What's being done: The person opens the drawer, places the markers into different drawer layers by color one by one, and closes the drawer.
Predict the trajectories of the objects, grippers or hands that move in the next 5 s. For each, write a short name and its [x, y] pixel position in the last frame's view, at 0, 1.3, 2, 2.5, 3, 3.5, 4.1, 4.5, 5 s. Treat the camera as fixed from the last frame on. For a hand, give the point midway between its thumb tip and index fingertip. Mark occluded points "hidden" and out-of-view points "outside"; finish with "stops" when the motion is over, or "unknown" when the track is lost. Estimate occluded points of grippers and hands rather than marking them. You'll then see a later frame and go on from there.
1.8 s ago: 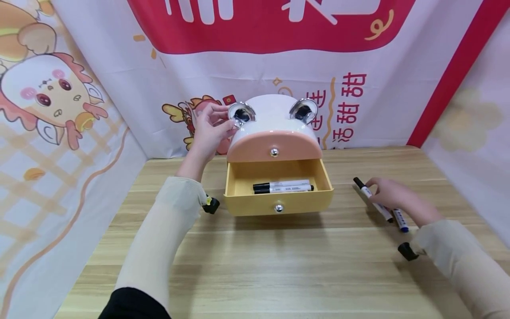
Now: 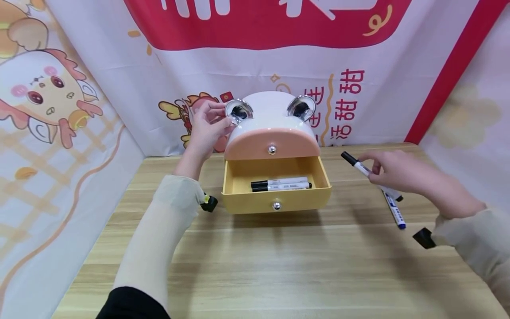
white marker with black cap: [371, 176] [346, 161] [317, 163] [297, 164] [286, 170] [283, 177] [280, 179] [277, 176] [277, 175]
right hand: [358, 171] [331, 159] [304, 162] [285, 164] [277, 170] [274, 174] [268, 178] [267, 174] [266, 174]

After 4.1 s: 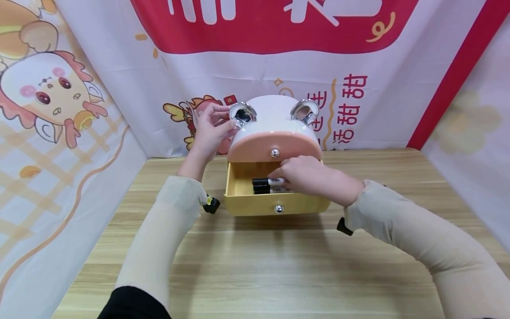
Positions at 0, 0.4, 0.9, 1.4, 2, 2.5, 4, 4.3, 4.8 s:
right hand: [270, 180] [269, 177] [268, 176] [272, 178] [275, 180] [274, 177] [291, 206] [286, 219] [278, 225]

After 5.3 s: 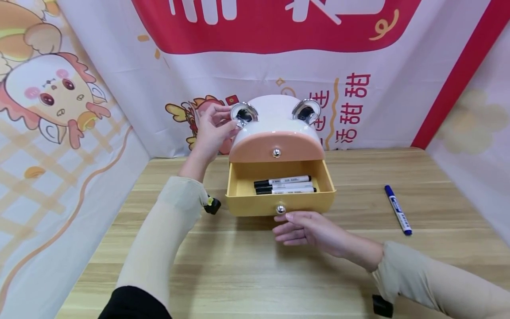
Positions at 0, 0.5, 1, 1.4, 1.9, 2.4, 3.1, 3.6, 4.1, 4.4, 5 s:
yellow drawer: [280, 191] [280, 191] [278, 189] [278, 186] [278, 180] [277, 176] [276, 173] stops
right hand: [276, 219] [273, 211] [271, 210] [271, 203] [272, 193] [272, 185] [270, 177] [271, 175] [270, 177] [271, 178] [279, 194]

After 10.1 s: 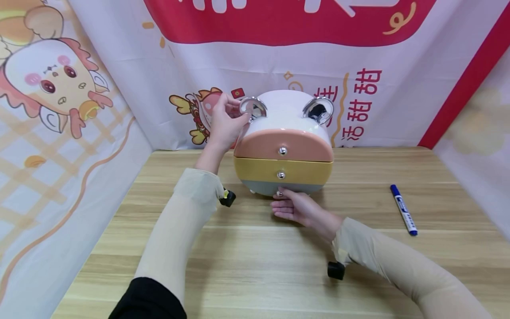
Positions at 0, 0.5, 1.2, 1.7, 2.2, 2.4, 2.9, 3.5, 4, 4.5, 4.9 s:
left hand: [242, 110] [242, 110] [243, 109] [242, 111] [242, 112] [241, 113] [241, 111] [240, 112] [241, 112] [241, 112] [243, 122]

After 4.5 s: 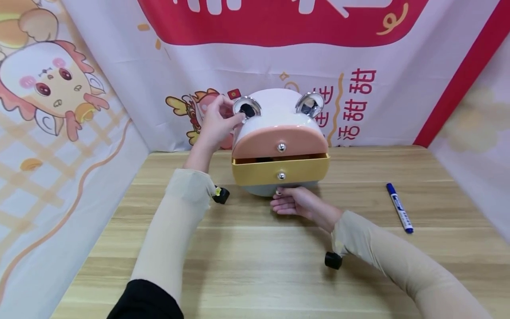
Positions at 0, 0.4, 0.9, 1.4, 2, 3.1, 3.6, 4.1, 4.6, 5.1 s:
left hand: [237, 112] [238, 123] [243, 145] [242, 142] [242, 132] [238, 123] [234, 107] stops
right hand: [272, 193] [272, 193] [272, 193] [272, 196] [273, 199] [274, 205] [275, 207] [275, 209] [276, 212] [276, 218]

